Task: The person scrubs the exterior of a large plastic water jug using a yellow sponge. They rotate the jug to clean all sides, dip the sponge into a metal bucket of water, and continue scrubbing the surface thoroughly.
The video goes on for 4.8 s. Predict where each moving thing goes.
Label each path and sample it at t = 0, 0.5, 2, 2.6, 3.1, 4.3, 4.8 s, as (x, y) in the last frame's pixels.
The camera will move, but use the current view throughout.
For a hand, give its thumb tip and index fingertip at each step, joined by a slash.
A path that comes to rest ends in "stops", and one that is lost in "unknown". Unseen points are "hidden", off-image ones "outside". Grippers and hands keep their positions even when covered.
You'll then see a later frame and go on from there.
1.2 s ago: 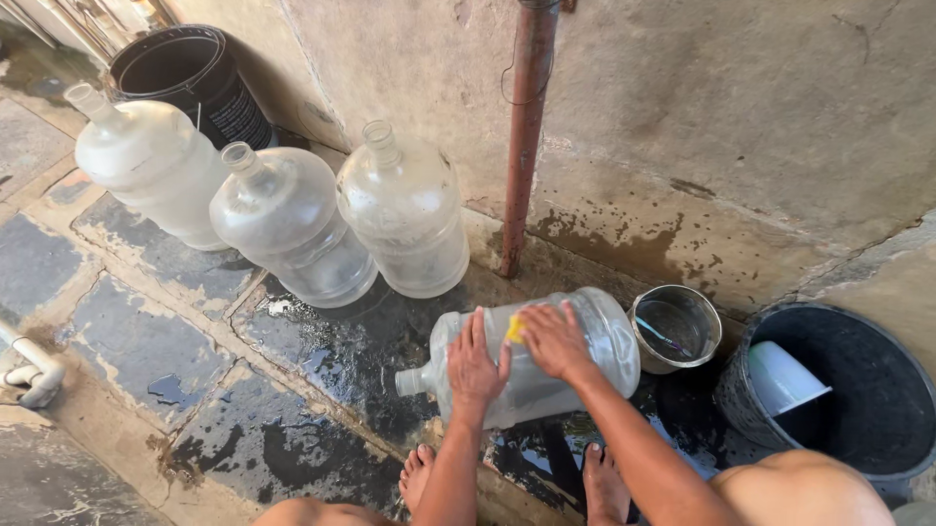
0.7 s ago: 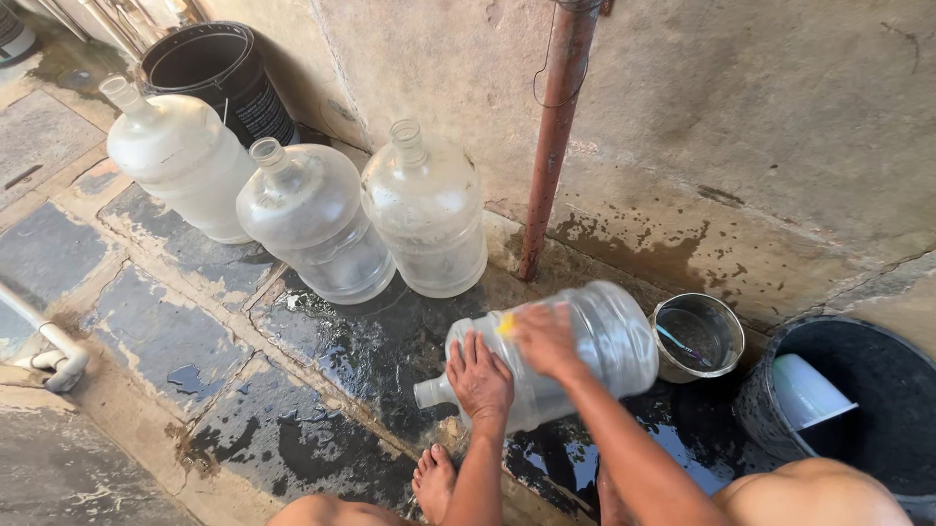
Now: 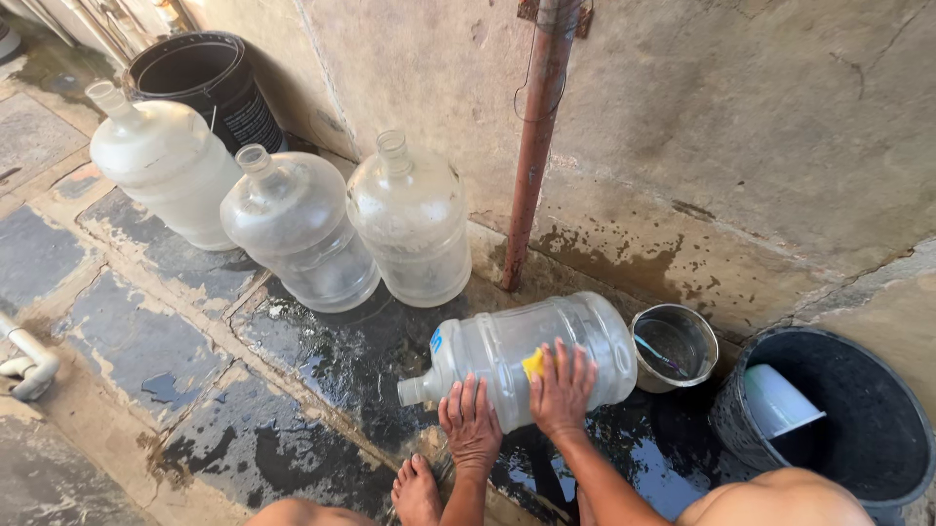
clear plastic water jug with blue marking: (526, 359) (527, 360) (507, 352) (516, 355) (509, 361) (513, 367) (505, 370)
yellow sponge: (535, 364) (593, 313) (452, 350) (549, 309) (540, 306) (559, 324) (545, 338)
left hand: (488, 403)/(479, 378) (491, 402)/(483, 380) (491, 399)/(469, 376) (496, 358)/(467, 332) (499, 385)/(466, 363) (490, 374)/(470, 347) (495, 404)/(468, 384)
right hand: (532, 375)/(542, 343) (593, 317)/(613, 299) (460, 350)/(464, 319) (544, 321)/(550, 298) (541, 313)/(550, 292) (544, 329)/(551, 308) (543, 328)/(544, 307)

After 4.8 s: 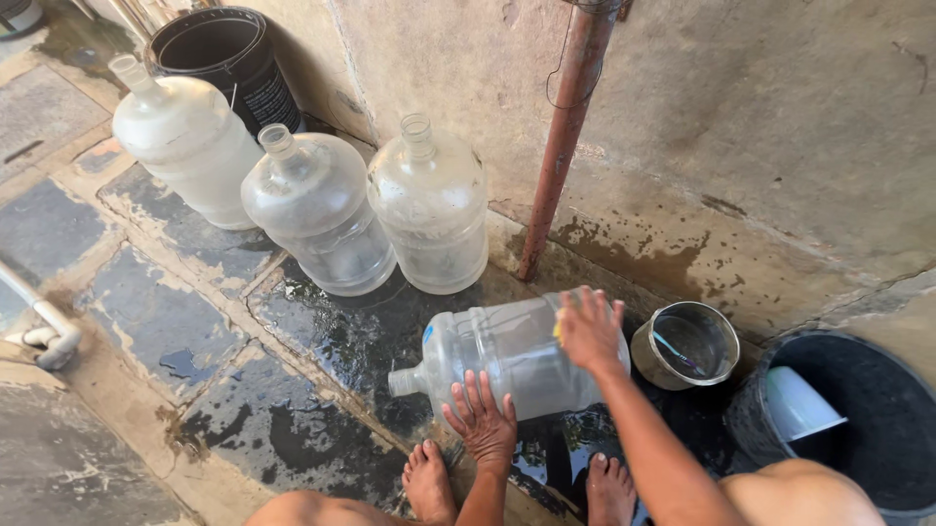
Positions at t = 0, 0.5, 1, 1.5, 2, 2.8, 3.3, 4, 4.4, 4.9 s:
clear plastic water jug with blue marking: (518, 359) (522, 362) (523, 366) (528, 368) (514, 351) (511, 345) (512, 339) (501, 329) (516, 325) (524, 337)
yellow sponge: (560, 329) (584, 323) (498, 333) (537, 326) (577, 318) (479, 338) (449, 333) (565, 297) (533, 306) (494, 318)
left hand: (507, 393)/(480, 372) (506, 362)/(481, 338) (506, 375)/(477, 348) (510, 382)/(476, 355) (504, 403)/(479, 382) (487, 352)/(461, 324) (493, 365)/(465, 337) (508, 340)/(484, 302) (521, 367)/(484, 333) (518, 389)/(491, 368)
right hand: (558, 319)/(560, 298) (581, 323)/(594, 301) (495, 335)/(495, 313) (477, 341)/(473, 323) (569, 326)/(583, 299) (486, 331)/(485, 304) (456, 328)/(456, 299) (560, 300)/(572, 283) (475, 319)/(470, 298) (492, 321)/(503, 293)

